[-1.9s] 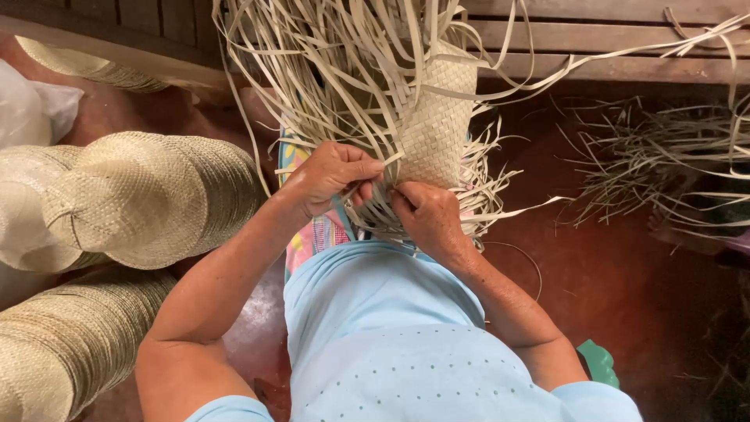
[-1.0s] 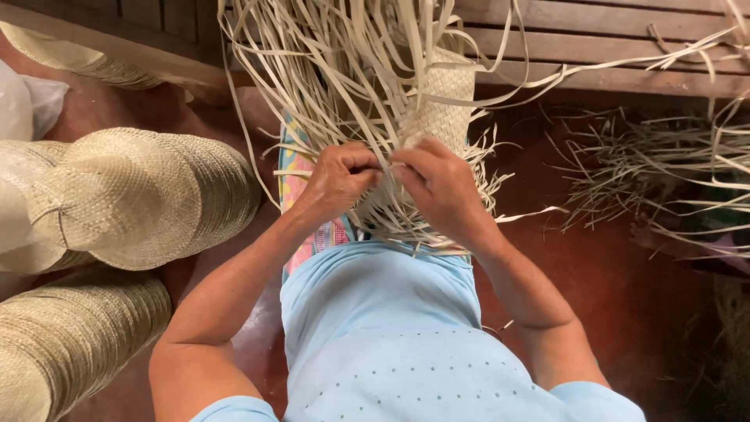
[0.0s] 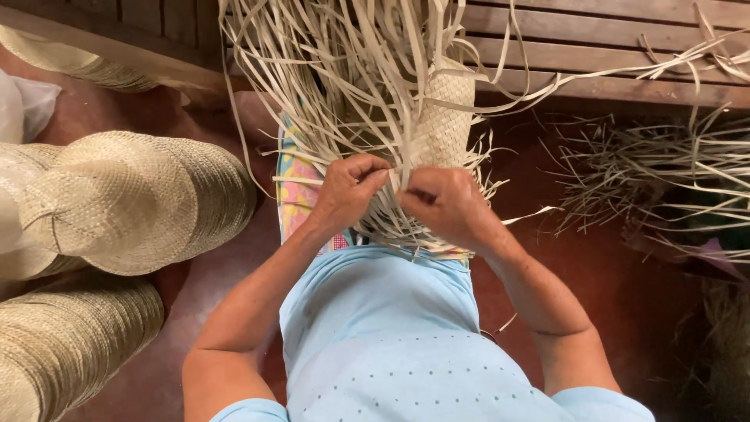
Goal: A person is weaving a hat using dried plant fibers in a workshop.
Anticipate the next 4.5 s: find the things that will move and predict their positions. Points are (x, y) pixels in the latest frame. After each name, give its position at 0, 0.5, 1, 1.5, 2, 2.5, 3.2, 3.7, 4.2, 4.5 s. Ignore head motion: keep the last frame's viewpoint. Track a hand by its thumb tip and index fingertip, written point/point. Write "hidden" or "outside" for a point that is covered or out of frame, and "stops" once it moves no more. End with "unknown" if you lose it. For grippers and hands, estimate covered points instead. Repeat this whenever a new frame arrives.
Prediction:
left hand: (389, 170)/(396, 169) (402, 175)/(401, 178) (400, 172)/(402, 172) (400, 176)/(392, 183) (395, 170)/(389, 181) (396, 168)/(391, 177) (401, 169)/(398, 177) (397, 166)/(385, 180) (405, 155)/(404, 169) (404, 162)/(398, 178)
right hand: (402, 199)/(406, 209) (405, 207)/(410, 199) (407, 204)/(404, 209) (418, 168)/(395, 162) (393, 161)/(386, 149) (429, 225)/(441, 228) (433, 199)/(423, 200) (413, 173)/(413, 171) (412, 156)/(420, 148) (409, 165)/(419, 156)

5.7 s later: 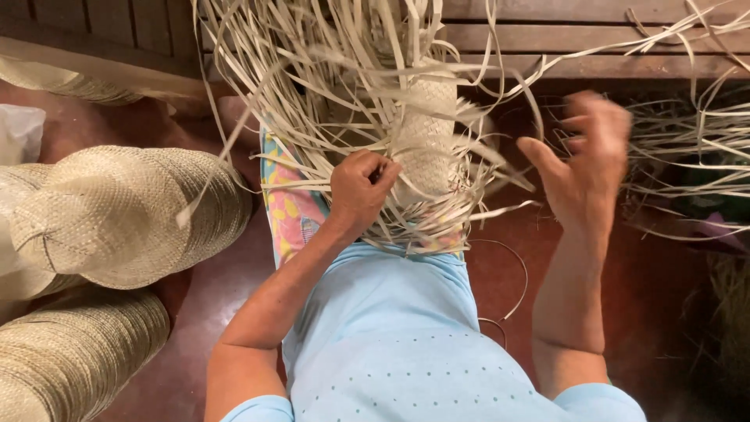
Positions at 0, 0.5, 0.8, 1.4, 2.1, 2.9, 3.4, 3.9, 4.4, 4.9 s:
left hand: (396, 163)/(388, 182) (401, 164)/(391, 148) (345, 62)/(354, 70) (322, 131)/(323, 144) (405, 169)/(385, 185) (384, 161)/(372, 171) (336, 180)/(333, 182) unknown
right hand: (526, 138)/(570, 97) (405, 240)/(425, 229) (421, 238)/(423, 241) (415, 235)/(422, 242) (401, 205)/(397, 194) (393, 166)/(395, 168) (357, 191)/(355, 190) (416, 180)/(416, 162) (387, 197)/(398, 200) (383, 205)/(390, 207)

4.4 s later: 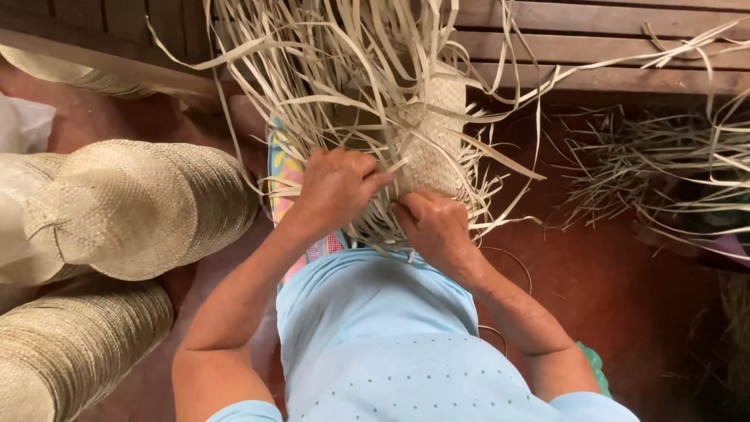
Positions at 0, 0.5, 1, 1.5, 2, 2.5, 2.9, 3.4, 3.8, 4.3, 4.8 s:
left hand: (395, 179)/(364, 186) (373, 182)/(375, 179) (373, 184)/(378, 185) (373, 171)/(373, 171) (377, 171)/(382, 172) (389, 165)/(387, 162) (392, 174)/(392, 172) (390, 181)/(387, 176) (384, 175)/(378, 185) (394, 171)/(385, 183) (401, 171)/(388, 193)
right hand: (392, 204)/(403, 207) (387, 212)/(395, 214) (374, 173)/(369, 164) (381, 162)/(375, 164) (382, 180)/(376, 179) (410, 217)/(403, 214) (406, 211)/(403, 210) (408, 171)/(385, 160) (395, 166)/(386, 149) (402, 217)/(413, 216) (410, 201)/(418, 209)

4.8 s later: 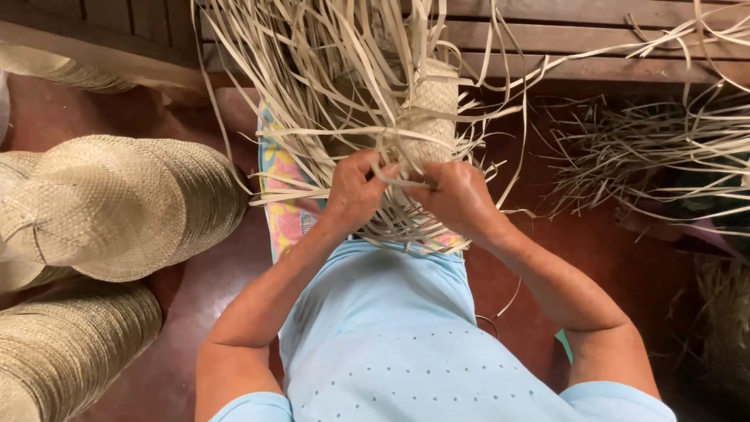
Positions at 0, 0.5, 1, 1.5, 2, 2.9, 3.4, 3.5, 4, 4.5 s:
left hand: (397, 161)/(384, 184) (400, 163)/(389, 180) (399, 159)/(385, 179) (395, 161)/(383, 181) (389, 158)/(378, 173) (293, 17)/(298, 30) outside/(237, 21) (224, 10)/(233, 38) (395, 165)/(381, 181) (393, 160)/(386, 179)
right hand: (407, 191)/(415, 199) (417, 181)/(422, 165) (426, 183)/(430, 178) (415, 189)/(414, 189) (439, 142)/(433, 123) (414, 231)/(415, 234) (404, 232)/(414, 234) (399, 232)/(416, 234) (400, 237)/(404, 235) (405, 141)/(411, 156)

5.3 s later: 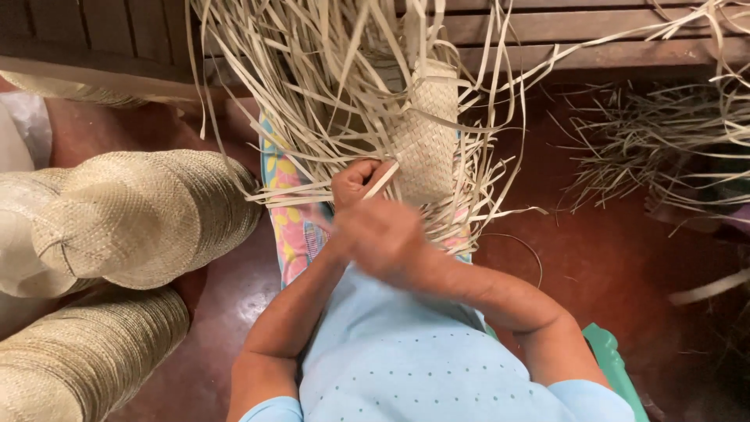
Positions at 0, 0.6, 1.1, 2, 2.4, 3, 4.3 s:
left hand: (387, 167)/(383, 186) (399, 185)/(388, 174) (376, 176)/(374, 176) (373, 172)/(377, 174) (383, 173)/(383, 179) (387, 176)/(386, 177) (384, 180)/(380, 189)
right hand: (339, 216)/(337, 216) (398, 207)/(401, 204) (385, 213)/(389, 210) (386, 197)/(387, 198) (420, 219)/(422, 218) (411, 200)/(396, 199) (387, 155)/(381, 151)

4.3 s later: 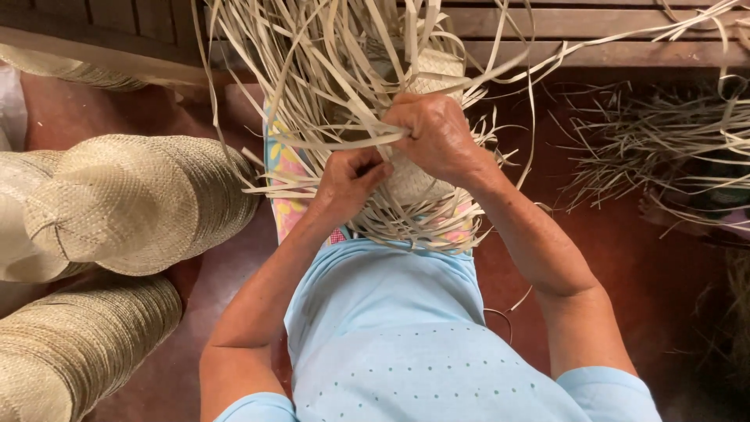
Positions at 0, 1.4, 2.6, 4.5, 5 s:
left hand: (389, 169)/(386, 179) (400, 162)/(378, 181) (396, 160)/(384, 176) outside (394, 158)/(379, 157)
right hand: (393, 144)/(389, 139) (406, 237)/(424, 209) (480, 194)/(477, 193) (396, 161)/(390, 162) (407, 191)/(408, 196)

